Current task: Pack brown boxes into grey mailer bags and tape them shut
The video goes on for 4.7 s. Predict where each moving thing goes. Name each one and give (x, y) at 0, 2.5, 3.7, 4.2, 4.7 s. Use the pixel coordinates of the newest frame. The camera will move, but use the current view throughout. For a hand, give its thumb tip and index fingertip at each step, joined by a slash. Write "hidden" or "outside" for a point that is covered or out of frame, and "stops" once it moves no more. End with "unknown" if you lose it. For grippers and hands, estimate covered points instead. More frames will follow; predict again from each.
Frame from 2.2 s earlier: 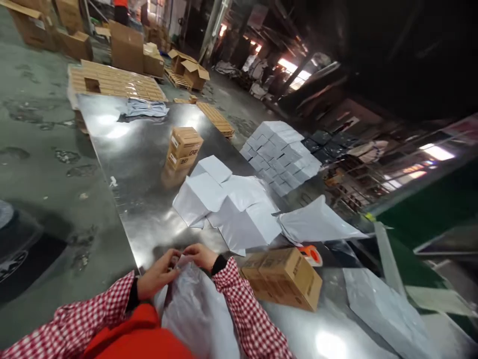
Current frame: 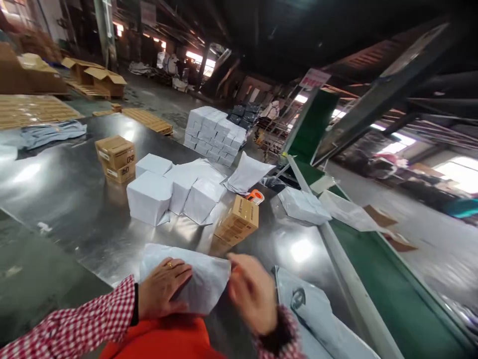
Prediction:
grey mailer bag: (190, 279) (190, 214) stops
brown box with black print: (115, 153) (115, 153) (115, 153) (134, 198) (165, 273)
brown box with white label: (240, 218) (240, 218) (240, 218) (241, 232) (243, 251)
right hand: (213, 282)/(205, 268) (150, 262)/(151, 262) unknown

